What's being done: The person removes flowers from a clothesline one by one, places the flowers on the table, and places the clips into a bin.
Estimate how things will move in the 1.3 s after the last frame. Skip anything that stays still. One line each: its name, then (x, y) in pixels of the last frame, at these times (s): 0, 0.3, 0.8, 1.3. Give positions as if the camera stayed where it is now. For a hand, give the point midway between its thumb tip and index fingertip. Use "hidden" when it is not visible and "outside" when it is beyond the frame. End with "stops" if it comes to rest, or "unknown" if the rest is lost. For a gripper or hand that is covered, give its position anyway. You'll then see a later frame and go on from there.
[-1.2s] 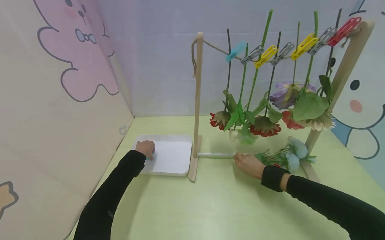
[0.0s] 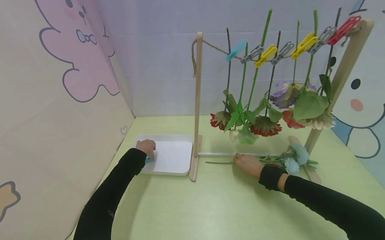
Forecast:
left hand: (153, 155) (155, 144) (157, 91) (191, 13)
right hand: (238, 161) (238, 158) (250, 131) (247, 94)

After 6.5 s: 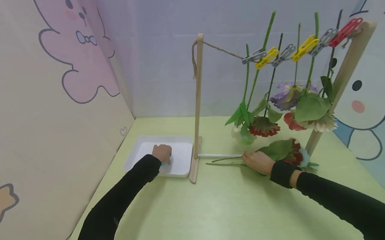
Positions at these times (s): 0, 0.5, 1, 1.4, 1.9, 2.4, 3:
red flower with dark stem: (278, 151) (276, 150) (270, 149) (262, 148) (262, 146) (256, 153) (256, 153)
left hand: (169, 160) (168, 162) (169, 163) (170, 162) (170, 161) (169, 146) (220, 54)
right hand: (247, 158) (249, 158) (247, 158) (245, 157) (246, 158) (248, 149) (258, 91)

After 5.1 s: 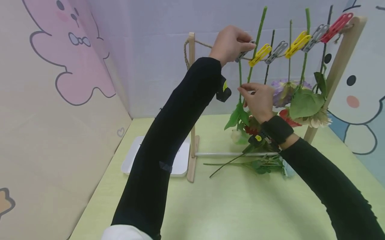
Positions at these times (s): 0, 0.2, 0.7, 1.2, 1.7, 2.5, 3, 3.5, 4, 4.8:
gray clothespin: (244, 53) (244, 49) (244, 44) (232, 55) (196, 101) hidden hidden (167, 153) (166, 154) (163, 155)
white tulip with long leaves: (239, 111) (238, 111) (243, 110) (251, 123) (253, 129) (272, 151) stops
left hand: (253, 43) (253, 39) (253, 33) (241, 47) (202, 105) (171, 146) (167, 153) (167, 155) (167, 155) (162, 138)
right hand: (238, 87) (238, 88) (237, 93) (235, 106) (246, 135) (245, 153) (244, 156) (244, 157) (243, 157) (240, 152)

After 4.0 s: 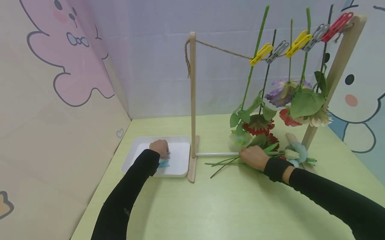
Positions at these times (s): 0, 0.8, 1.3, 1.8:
left hand: (167, 155) (162, 139) (161, 57) (235, 12)
right hand: (244, 157) (241, 152) (255, 129) (255, 90)

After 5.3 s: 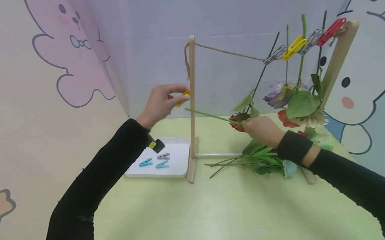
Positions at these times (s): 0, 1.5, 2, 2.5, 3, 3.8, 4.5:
yellow clothespin: (183, 98) (144, 148) (144, 153) (143, 155) (143, 154) (141, 157) (141, 157)
pale green rose with stem: (274, 131) (277, 152) (277, 153) (279, 157) (278, 156) (280, 158) (272, 155)
left hand: (189, 95) (146, 152) (145, 154) (143, 155) (143, 154) (146, 149) unknown
right hand: (247, 129) (243, 156) (243, 157) (241, 158) (237, 157) (238, 160) (252, 134)

